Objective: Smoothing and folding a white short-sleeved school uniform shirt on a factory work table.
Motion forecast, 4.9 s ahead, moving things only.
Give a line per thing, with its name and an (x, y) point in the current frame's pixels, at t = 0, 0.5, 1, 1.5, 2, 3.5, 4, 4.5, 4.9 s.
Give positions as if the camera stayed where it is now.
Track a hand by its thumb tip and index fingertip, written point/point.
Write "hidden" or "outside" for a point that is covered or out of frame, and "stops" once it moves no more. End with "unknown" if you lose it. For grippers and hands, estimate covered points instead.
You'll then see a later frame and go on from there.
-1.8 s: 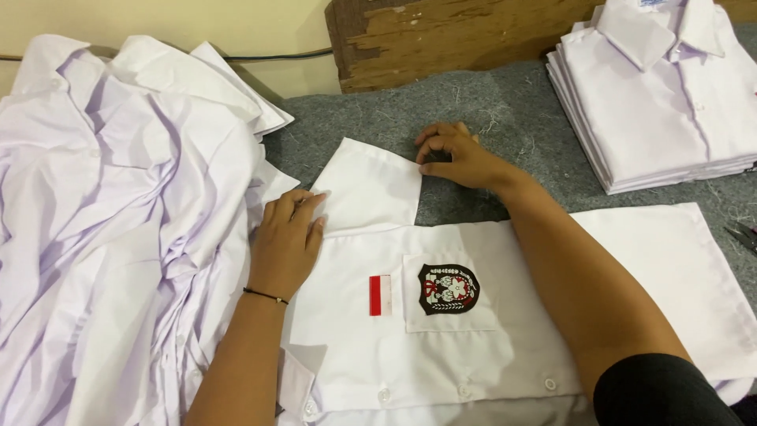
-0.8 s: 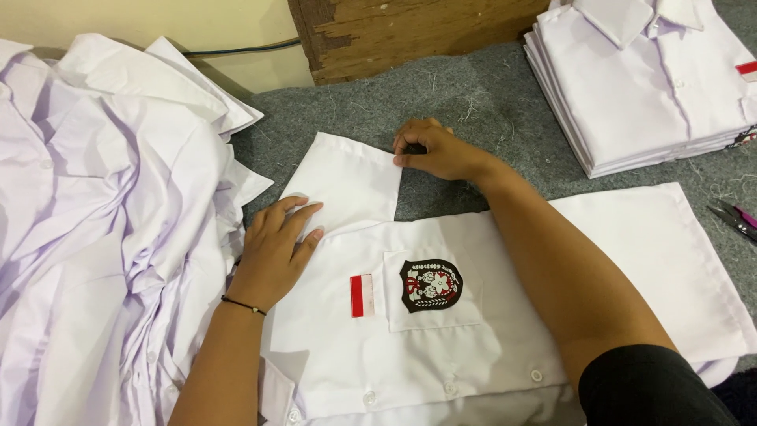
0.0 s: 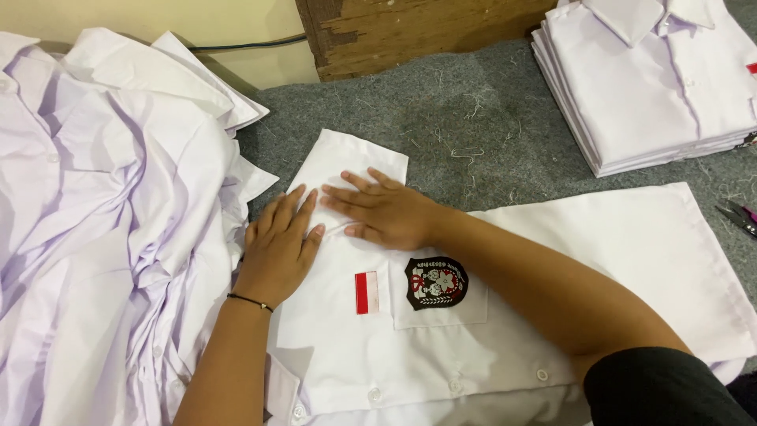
white short-sleeved uniform shirt with crest pocket: (494, 353) (492, 359) (487, 360) (489, 358) (489, 356) (531, 351) (472, 267) (501, 269) (500, 274)
left hand: (320, 227)/(314, 197) (318, 230)/(294, 190) (321, 230)/(270, 188) (259, 205)/(245, 176) (308, 224)/(283, 195) (245, 166)/(241, 169) (205, 70)/(202, 87) (318, 289)/(309, 246) (325, 413)/(309, 374)
right hand: (347, 231)/(326, 203) (362, 160)/(342, 130) (322, 164)/(310, 138) (295, 255)/(274, 241) (332, 152)/(320, 132) (749, 145)/outside (700, 44)/(699, 46) (719, 219)/(700, 225) (683, 292)/(694, 264)

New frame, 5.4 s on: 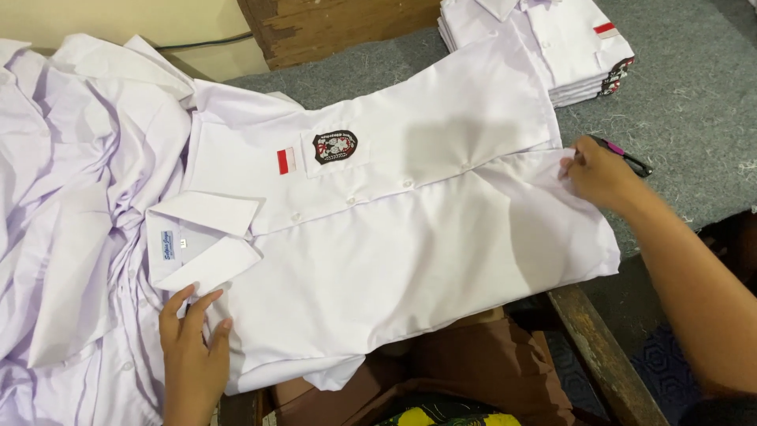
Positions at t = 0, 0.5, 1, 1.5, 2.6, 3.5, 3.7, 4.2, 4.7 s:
left hand: (224, 323)/(222, 295) (209, 331)/(226, 297) (289, 288)/(290, 265) (341, 259)/(325, 226) stops
right hand: (571, 162)/(569, 163) (561, 148)/(574, 150) (483, 196)/(478, 166) (368, 270)/(369, 222) (431, 254)/(426, 211) (585, 200)/(607, 223) (588, 202)/(613, 213) (586, 208)/(609, 228) (431, 237)/(431, 217)

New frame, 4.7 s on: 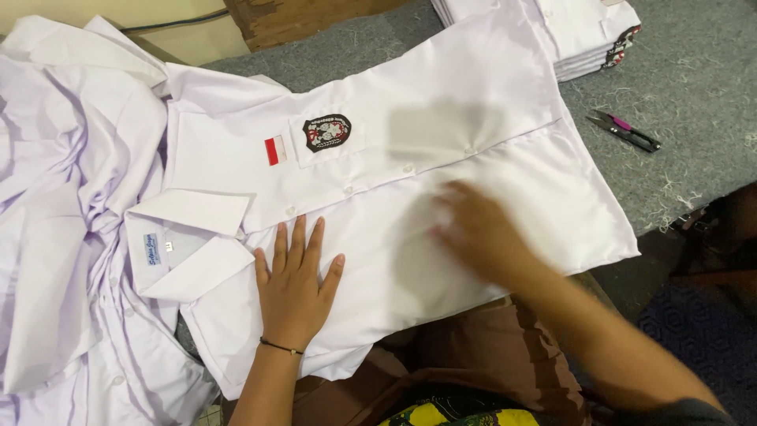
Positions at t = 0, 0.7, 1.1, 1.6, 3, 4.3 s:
white short-sleeved uniform shirt with crest pocket: (394, 181) (394, 181) (389, 182) (381, 187) (382, 181) (370, 185)
right hand: (438, 225)/(436, 204) (500, 189)/(511, 149) (534, 166)/(561, 127) (429, 236)/(423, 189) (391, 250)/(384, 201) (362, 267)/(342, 219)

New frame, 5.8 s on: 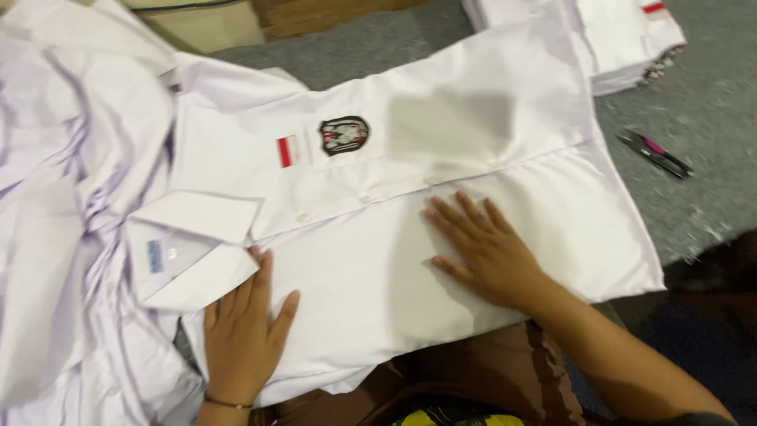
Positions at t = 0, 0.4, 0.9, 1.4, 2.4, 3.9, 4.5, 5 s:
white short-sleeved uniform shirt with crest pocket: (408, 195) (416, 192) (424, 190) (427, 188) (407, 193) (387, 148) (392, 144) (393, 143)
left hand: (294, 299)/(265, 254) (294, 297)/(269, 251) (466, 278)/(453, 227) (465, 282)/(456, 233) (311, 214)/(301, 192) (264, 163)/(271, 143) (350, 267)/(328, 222) (351, 270)/(328, 225)
right hand: (434, 262)/(427, 209) (580, 194)/(590, 149) (477, 263)/(481, 208) (637, 202)/(645, 164) (596, 141)/(609, 125) (483, 116)/(501, 84) (417, 244)/(411, 195) (585, 163)/(607, 122)

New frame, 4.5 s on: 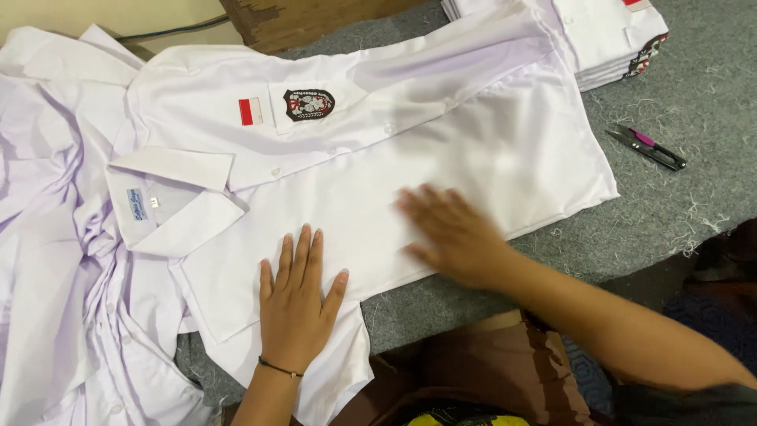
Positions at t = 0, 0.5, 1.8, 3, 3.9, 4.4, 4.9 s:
left hand: (343, 277)/(319, 234) (343, 280)/(320, 237) (344, 280)/(323, 237) (448, 219)/(446, 179) (497, 244)/(506, 207) (503, 251)/(518, 215) (500, 256)/(516, 218)
right hand: (409, 251)/(400, 203) (575, 162)/(596, 119) (603, 141)/(605, 129) (618, 171)/(605, 175) (616, 186)/(624, 176) (605, 187)/(627, 211) (610, 198)/(645, 217)

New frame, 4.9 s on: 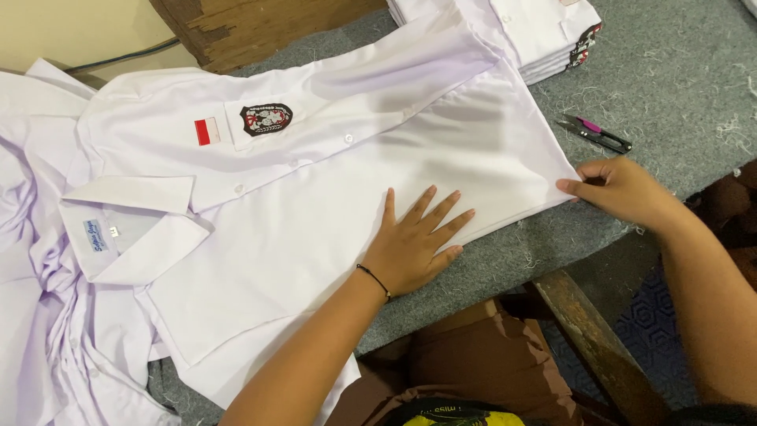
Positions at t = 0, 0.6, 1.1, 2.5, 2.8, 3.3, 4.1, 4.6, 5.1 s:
left hand: (461, 251)/(472, 213) (385, 308)/(383, 259) (372, 310)/(369, 266) (365, 328)/(357, 276) (325, 237)/(308, 207) (499, 278)/(477, 208) (518, 209)/(470, 152) (421, 165)/(420, 141) (396, 178)/(390, 133)
right hand: (561, 185)/(593, 200) (487, 201)/(480, 178) (400, 183)/(393, 143) (491, 187)/(502, 140) (417, 219)/(418, 176) (513, 199)/(505, 161) (581, 154)/(534, 148) (576, 154)/(540, 147) (410, 212)/(403, 172)

